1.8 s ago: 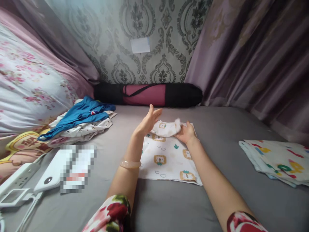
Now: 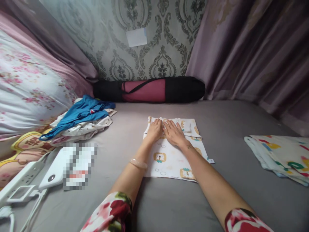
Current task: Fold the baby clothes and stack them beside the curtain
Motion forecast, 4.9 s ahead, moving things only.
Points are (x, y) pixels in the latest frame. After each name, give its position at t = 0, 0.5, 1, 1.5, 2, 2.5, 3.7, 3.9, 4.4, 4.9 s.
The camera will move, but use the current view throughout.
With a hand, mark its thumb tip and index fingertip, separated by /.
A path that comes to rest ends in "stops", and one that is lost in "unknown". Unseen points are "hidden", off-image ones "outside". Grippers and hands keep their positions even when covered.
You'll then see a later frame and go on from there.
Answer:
left hand: (161, 126)/(163, 121) (160, 124)/(155, 119) (152, 123)/(149, 118) (147, 123)/(147, 119) (160, 120)/(161, 115) (166, 127)/(165, 120) (164, 123)/(159, 117) (161, 123)/(155, 118) (161, 124)/(155, 119) (149, 139)/(143, 131)
right hand: (164, 129)/(164, 122) (167, 128)/(168, 121) (174, 126)/(176, 120) (182, 125)/(184, 119) (171, 124)/(172, 117) unknown

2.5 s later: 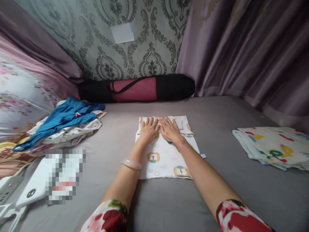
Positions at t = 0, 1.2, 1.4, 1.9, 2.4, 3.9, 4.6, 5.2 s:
white lion-print baby shirt: (165, 146) (164, 147) (164, 147) (164, 144) (166, 143) (167, 148) (166, 148) (165, 134)
left hand: (159, 126)/(157, 119) (156, 122)/(151, 116) (154, 122)/(147, 118) (153, 123)/(147, 119) (142, 140)/(136, 131) (138, 174)/(137, 162) (132, 164)/(135, 160) (137, 129)/(138, 133)

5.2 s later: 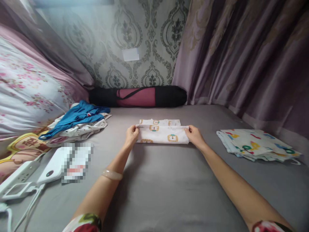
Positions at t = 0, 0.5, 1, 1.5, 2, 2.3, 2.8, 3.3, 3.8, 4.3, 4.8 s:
left hand: (138, 127)/(139, 131) (140, 122)/(141, 123) (141, 121)/(141, 121) (141, 121)/(140, 123) (142, 122)/(139, 121) (157, 124)/(155, 121) (160, 127)/(158, 121) (160, 126)/(157, 121) (153, 125)/(147, 121) (146, 125)/(144, 121) (149, 122)/(146, 118)
right hand: (186, 129)/(183, 128) (181, 122)/(181, 122) (180, 120)/(181, 121) (180, 121)/(181, 123) (180, 119)/(181, 124) (168, 123)/(168, 121) (162, 127)/(162, 122) (162, 127)/(163, 122) (169, 125)/(173, 121) (176, 125)/(178, 121) (174, 122)/(176, 117)

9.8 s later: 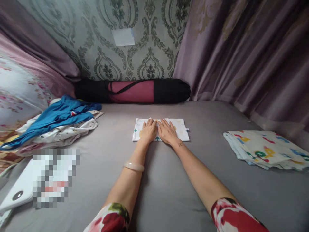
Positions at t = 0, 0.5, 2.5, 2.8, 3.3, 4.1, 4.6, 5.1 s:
white lion-print baby shirt: (161, 130) (160, 130) (159, 130) (159, 130) (160, 129) (163, 146) (163, 152) (162, 150)
left hand: (156, 127)/(157, 122) (155, 126)/(153, 121) (144, 123)/(145, 120) (143, 122)/(145, 119) (143, 121)/(143, 120) (133, 149)/(140, 146) (135, 171)/(141, 165) (157, 151)/(157, 143)
right hand: (159, 128)/(158, 121) (164, 126)/(166, 120) (177, 121)/(175, 121) (177, 121)/(175, 120) (179, 121)/(177, 119) (195, 151)/(186, 149) (200, 167)/(188, 163) (172, 145)/(173, 135)

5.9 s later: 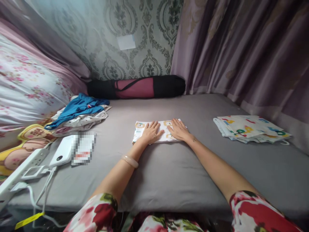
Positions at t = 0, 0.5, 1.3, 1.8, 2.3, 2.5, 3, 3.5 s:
left hand: (163, 131)/(161, 125) (157, 130)/(153, 124) (147, 129)/(146, 126) (141, 126)/(144, 123) (132, 123)/(135, 120) (129, 123)/(133, 120) (129, 123)/(132, 120) (146, 126)/(149, 122)
right hand: (168, 127)/(172, 121) (160, 129)/(162, 122) (154, 130)/(155, 123) (149, 130)/(151, 124) (140, 130)/(142, 124) (139, 131)/(141, 124) (132, 132)/(134, 125) (151, 128)/(152, 122)

